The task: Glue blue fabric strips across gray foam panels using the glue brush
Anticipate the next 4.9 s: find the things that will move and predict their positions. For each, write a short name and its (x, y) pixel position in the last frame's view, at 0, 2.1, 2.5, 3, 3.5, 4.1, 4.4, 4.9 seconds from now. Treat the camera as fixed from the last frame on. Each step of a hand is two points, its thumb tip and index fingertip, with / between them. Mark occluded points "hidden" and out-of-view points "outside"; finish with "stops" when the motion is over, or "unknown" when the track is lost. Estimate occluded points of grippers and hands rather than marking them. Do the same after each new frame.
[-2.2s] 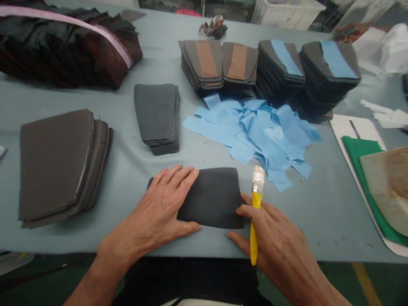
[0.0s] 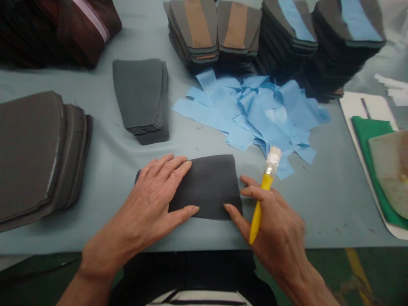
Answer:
yellow-handled glue brush: (263, 195) hidden (4, 176) outside outside outside outside outside
left hand: (195, 204)/(192, 165) outside (1, 199)/(26, 180) outside/(24, 182) outside/(21, 183) outside/(12, 183) outside/(17, 182) (3, 203)/(19, 181)

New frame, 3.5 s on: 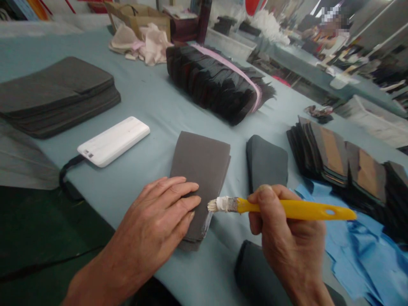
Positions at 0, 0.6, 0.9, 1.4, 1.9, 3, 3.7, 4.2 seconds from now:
yellow-handled glue brush: (278, 208) (309, 187) (272, 187) (254, 166) (253, 140) (282, 148) (270, 155) (280, 203)
right hand: (257, 181)/(251, 212) (282, 162)/(268, 186) (270, 171)/(255, 188) (247, 155)/(243, 172) (243, 130)/(248, 151) (265, 134)/(255, 146) (256, 140)/(246, 154) (252, 184)/(245, 199)

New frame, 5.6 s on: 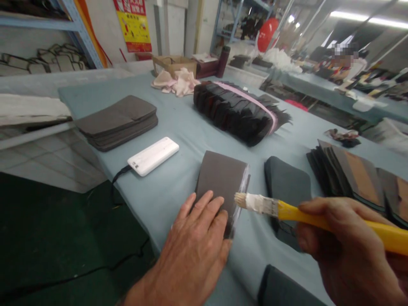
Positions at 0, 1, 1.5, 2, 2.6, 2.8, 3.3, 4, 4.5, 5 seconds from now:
yellow-handled glue brush: (319, 220) (226, 178) (221, 158) (218, 138) (220, 133) (223, 153) (231, 152) (234, 170) (237, 205) (321, 215)
left hand: (229, 235)/(230, 216) (234, 257)/(238, 235) (226, 247)/(237, 239) (225, 247)/(237, 240) (229, 248)/(237, 241) (230, 251)/(236, 240) (227, 248)/(237, 237) (235, 250)/(238, 236) (240, 256)/(244, 230) (237, 253)/(248, 239)
right hand: (322, 201)/(300, 212) (209, 165)/(216, 190) (210, 146)/(214, 171) (210, 128)/(212, 147) (204, 129)/(207, 140) (210, 151)/(210, 154) (221, 144)/(224, 151) (218, 162)/(221, 175) (214, 195)/(221, 216) (311, 195)/(306, 204)

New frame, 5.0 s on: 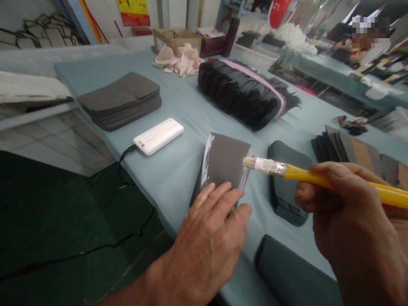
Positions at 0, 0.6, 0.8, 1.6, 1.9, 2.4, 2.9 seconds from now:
yellow-handled glue brush: (325, 180) (259, 185) (255, 193) (358, 285) (275, 210) (359, 286) outside
left hand: (240, 217)/(250, 207) (219, 158)/(232, 163) (219, 159)/(232, 162) (223, 171)/(233, 173) (219, 165)/(230, 168) (224, 178)/(233, 177) (220, 221)/(229, 191)
right hand: (317, 163)/(311, 172) (244, 170)/(240, 183) (239, 177)/(235, 193) (335, 241)/(314, 259) (257, 189)/(249, 205) (334, 247)/(313, 266) (390, 287)/(355, 292)

